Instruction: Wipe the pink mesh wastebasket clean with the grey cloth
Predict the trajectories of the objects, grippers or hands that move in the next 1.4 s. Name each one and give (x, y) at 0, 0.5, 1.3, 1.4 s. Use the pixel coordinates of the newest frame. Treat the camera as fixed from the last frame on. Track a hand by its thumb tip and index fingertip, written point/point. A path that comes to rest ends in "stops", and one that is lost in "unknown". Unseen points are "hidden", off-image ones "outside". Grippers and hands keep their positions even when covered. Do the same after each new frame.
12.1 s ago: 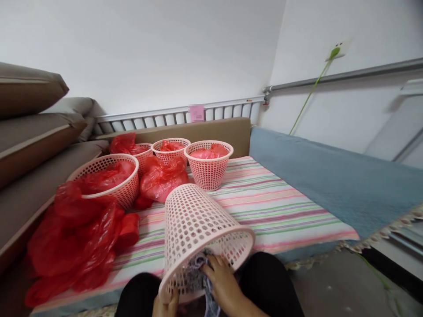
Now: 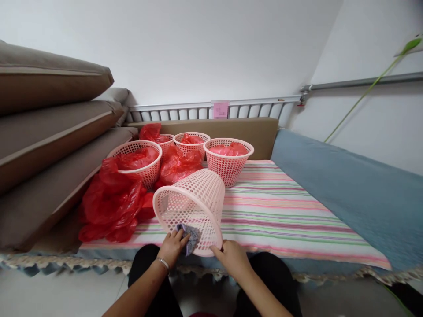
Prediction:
right hand: (212, 244)/(218, 255) (212, 245)/(214, 252) (211, 236)/(219, 246) (211, 231)/(220, 241)

